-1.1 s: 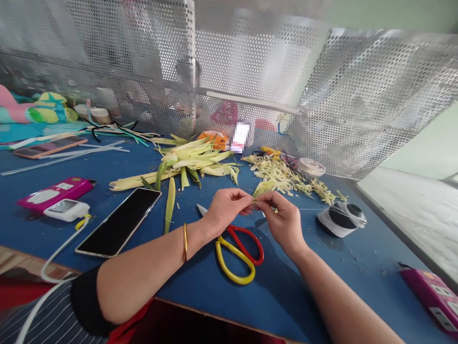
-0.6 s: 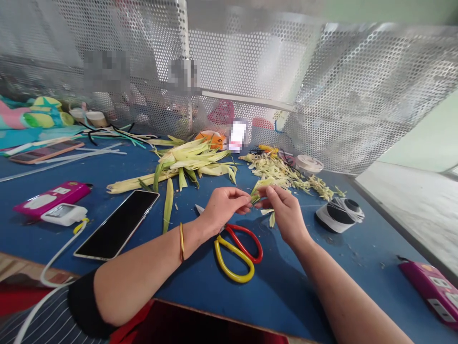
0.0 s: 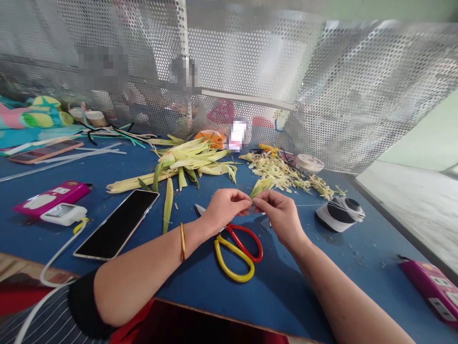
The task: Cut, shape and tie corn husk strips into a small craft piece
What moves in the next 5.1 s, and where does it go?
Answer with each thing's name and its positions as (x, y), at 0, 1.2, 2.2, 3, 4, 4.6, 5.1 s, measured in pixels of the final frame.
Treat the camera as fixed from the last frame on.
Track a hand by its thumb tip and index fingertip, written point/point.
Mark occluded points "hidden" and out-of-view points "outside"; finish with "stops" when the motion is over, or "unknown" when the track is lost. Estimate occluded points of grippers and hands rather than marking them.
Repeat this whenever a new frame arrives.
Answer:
small tied corn husk craft piece: hidden (278, 208) (261, 194) (261, 202) (263, 204) (265, 207) (261, 205)
left hand: (252, 203)/(253, 204) (257, 199)/(256, 201) (252, 189)/(257, 191) (273, 194)/(265, 191) (273, 195)/(273, 202) (279, 202)/(276, 204) (272, 196)/(270, 206)
right hand: (253, 199)/(256, 206) (307, 188)/(306, 195) (316, 188)/(313, 193) (278, 207)/(278, 212) (270, 205)/(270, 210) (271, 204)/(274, 208) (272, 211)/(267, 211)

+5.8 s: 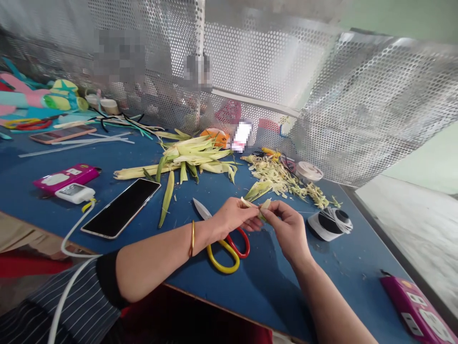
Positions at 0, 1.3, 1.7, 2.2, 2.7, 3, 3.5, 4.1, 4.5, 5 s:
left hand: (266, 211)/(263, 217) (266, 212)/(257, 206) (264, 212)/(261, 207) (264, 212)/(262, 211) (262, 211)/(257, 210) (264, 215)/(259, 212) (260, 215)/(258, 214) (262, 215)/(260, 213) (259, 214)/(259, 214) (258, 204)/(256, 207)
right hand: (262, 209)/(264, 215) (264, 205)/(269, 201) (265, 204)/(271, 200) (267, 205)/(275, 201) (270, 210)/(259, 206) (267, 211)/(262, 218) (265, 211)/(262, 214) (263, 211)/(263, 218) (266, 212)/(266, 217) (282, 208)/(278, 206)

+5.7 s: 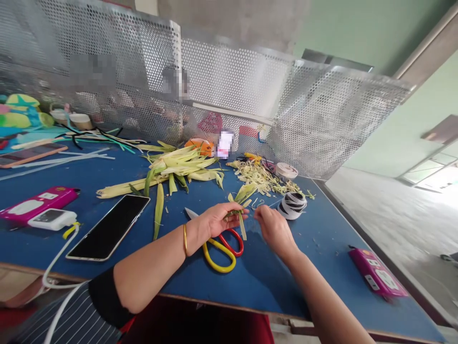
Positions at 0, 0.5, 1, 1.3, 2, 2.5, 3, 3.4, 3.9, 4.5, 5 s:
small tied corn husk craft piece: (238, 214) (239, 220) (234, 211) (230, 208) (236, 215) (235, 216) (235, 218) (235, 217) (234, 217) (233, 213) (229, 208)
black spool of white string: (293, 205) (282, 196) (282, 195) (277, 198) (295, 216) stops
left hand: (242, 209)/(244, 209) (247, 214)/(250, 216) (239, 207)/(240, 206) (235, 204)/(236, 203) (241, 211)/(242, 211) (240, 210)/(241, 210) (241, 212)/(242, 212) (241, 212)/(242, 214) (241, 212)/(242, 214) (238, 208)/(240, 209) (235, 202)/(236, 202)
right hand: (259, 214)/(257, 220) (250, 239)/(247, 249) (277, 200)/(282, 196) (270, 192)/(281, 185) (289, 216)/(293, 198) (303, 202)/(300, 201) (300, 198)/(299, 203) (295, 199)/(298, 205) unknown

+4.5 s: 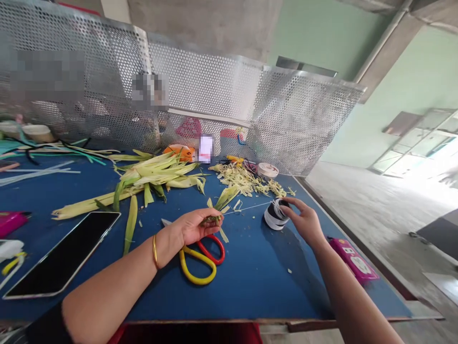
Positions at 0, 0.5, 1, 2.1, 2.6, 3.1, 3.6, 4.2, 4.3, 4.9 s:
small tied corn husk craft piece: (213, 221) (209, 215) (207, 213) (209, 215) (199, 207) (203, 211) (208, 216) (210, 216) stops
scissors with red and yellow handles: (195, 252) (188, 254) (222, 282) (247, 259) stops
left hand: (219, 215)/(221, 215) (215, 209)/(215, 209) (213, 205)/(213, 205) (215, 207)/(214, 206) (206, 200)/(206, 202) (211, 203)/(210, 205) (215, 208)/(217, 211) (217, 209)/(218, 212) stops
right hand: (283, 205)/(284, 199) (192, 275)/(193, 259) (241, 294)/(223, 264) (241, 241)/(242, 240) (256, 245)/(259, 245) (274, 211)/(284, 199) (218, 215)/(214, 217) (234, 200)/(237, 205) (237, 197)/(239, 203) (225, 213)/(224, 222)

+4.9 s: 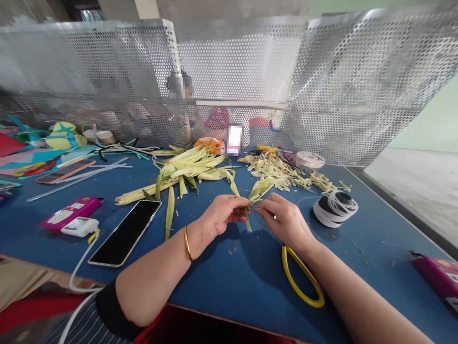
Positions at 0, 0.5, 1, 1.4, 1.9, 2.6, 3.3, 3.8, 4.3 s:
small tied corn husk craft piece: (245, 210) (250, 211) (254, 209) (262, 212) (256, 205) (253, 210) (260, 206) (265, 214) (250, 197)
left hand: (252, 202)/(250, 205) (263, 211)/(257, 214) (263, 220)/(257, 214) (270, 224)/(266, 216) (261, 206)/(259, 205) (267, 211)/(262, 214) (263, 219)/(261, 212) (270, 222)/(272, 214) (255, 200)/(255, 197)

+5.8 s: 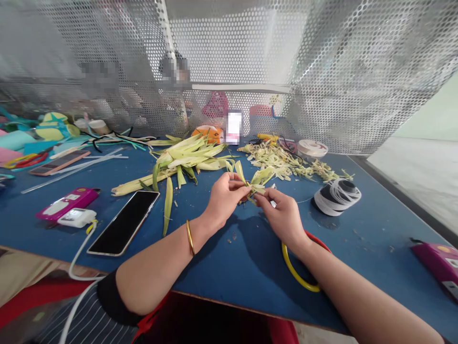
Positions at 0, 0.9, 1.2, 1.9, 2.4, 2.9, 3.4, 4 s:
small tied corn husk craft piece: (250, 188) (259, 195) (251, 187) (254, 194) (258, 198) (253, 223) (245, 229) (241, 223)
left hand: (253, 187)/(242, 182) (264, 198)/(254, 186) (254, 188)/(243, 182) (254, 199)/(252, 190) (250, 205)/(256, 196) (244, 230)/(245, 227) (238, 222)/(240, 215) (238, 225)/(236, 231)
right hand: (256, 193)/(258, 205) (259, 192)/(262, 198) (255, 192)/(255, 202) (265, 192)/(263, 199) (261, 196)/(257, 201) (252, 221)/(252, 224) (254, 220)/(250, 225) (249, 221)/(246, 226)

